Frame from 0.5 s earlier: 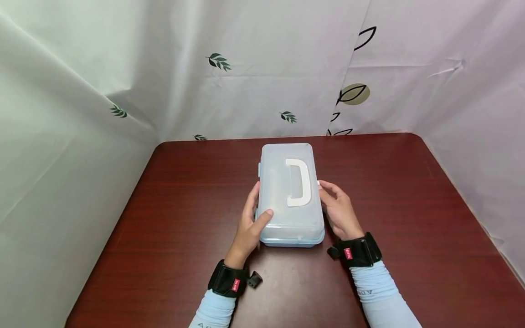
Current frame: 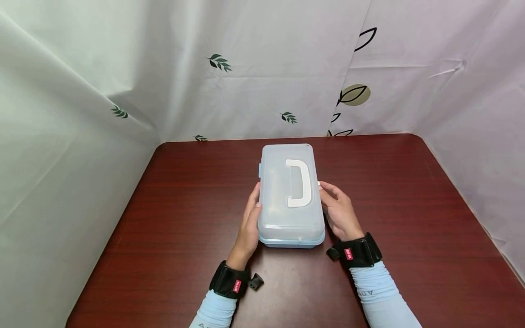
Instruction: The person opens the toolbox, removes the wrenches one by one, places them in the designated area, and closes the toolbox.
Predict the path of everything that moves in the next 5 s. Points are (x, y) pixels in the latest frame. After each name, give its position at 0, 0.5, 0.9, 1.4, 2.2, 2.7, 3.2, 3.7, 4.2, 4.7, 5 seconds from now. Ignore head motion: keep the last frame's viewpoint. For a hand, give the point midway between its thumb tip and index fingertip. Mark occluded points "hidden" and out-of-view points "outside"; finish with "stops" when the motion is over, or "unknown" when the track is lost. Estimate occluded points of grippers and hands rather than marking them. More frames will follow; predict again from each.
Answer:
right hand: (321, 184) (322, 185) (321, 185) (322, 184) (323, 184) (323, 183) (328, 183) (331, 186) (334, 193) (331, 199) (320, 206)

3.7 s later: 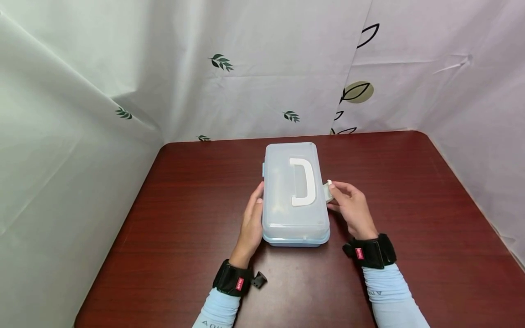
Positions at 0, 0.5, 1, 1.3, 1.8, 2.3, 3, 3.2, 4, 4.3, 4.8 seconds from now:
left hand: (262, 191) (262, 191) (262, 190) (263, 190) (280, 206) (293, 222) (289, 220) (285, 217) (270, 212) (265, 212) (260, 211)
right hand: (335, 185) (338, 191) (335, 198) (324, 204) (325, 204) stops

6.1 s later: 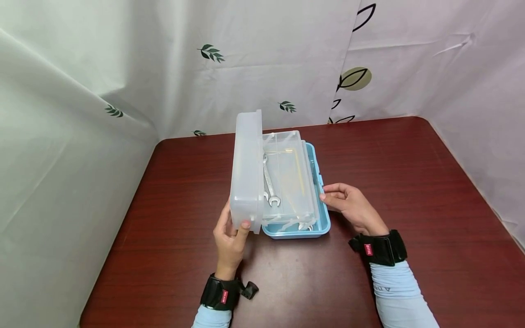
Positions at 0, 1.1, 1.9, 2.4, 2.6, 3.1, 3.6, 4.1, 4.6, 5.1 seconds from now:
blue plastic toolbox with clear lid: (280, 180) (277, 181) (271, 181) (267, 182) (267, 182) stops
left hand: (241, 208) (239, 214) (229, 213) (218, 214) (211, 216) (204, 219) (206, 220) (205, 218) (201, 220) (198, 219)

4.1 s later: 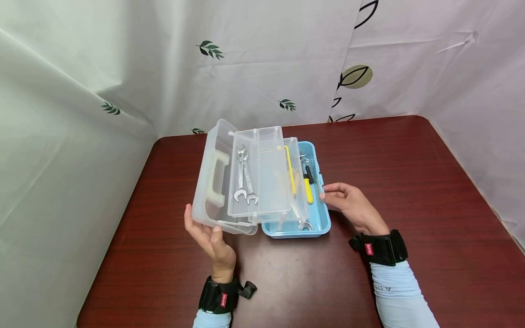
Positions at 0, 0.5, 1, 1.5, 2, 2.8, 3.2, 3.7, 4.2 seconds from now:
left hand: (202, 217) (198, 220) (195, 218) (192, 218) stops

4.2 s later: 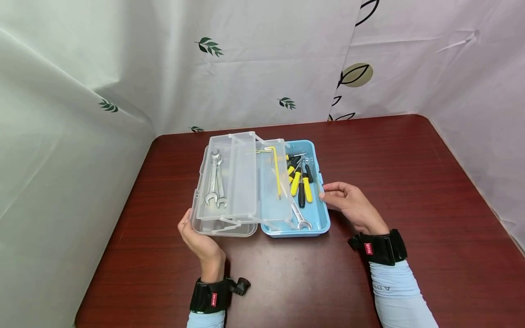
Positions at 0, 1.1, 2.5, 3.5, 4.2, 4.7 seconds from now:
left hand: (188, 217) (192, 214) (186, 212) (293, 197) (298, 202) (311, 198)

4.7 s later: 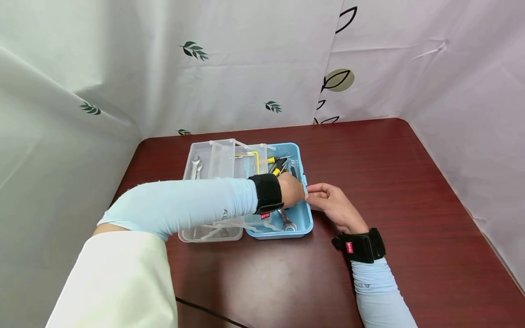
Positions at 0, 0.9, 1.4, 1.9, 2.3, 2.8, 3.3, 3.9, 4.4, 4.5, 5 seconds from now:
large silver combination wrench: (276, 201) (276, 200) (281, 195) (296, 187) (307, 192) (289, 187) (249, 192) (234, 202) (244, 209) (248, 210) (258, 211)
left hand: (296, 199) (289, 199) (294, 199) (305, 193) (307, 198) (295, 194) (263, 189) (249, 203) (258, 215) (260, 216) (271, 218)
right hand: (308, 195) (307, 194) (308, 194) (310, 195) (311, 194) (309, 194) (308, 195) (308, 195) (313, 187) (314, 185) (301, 203)

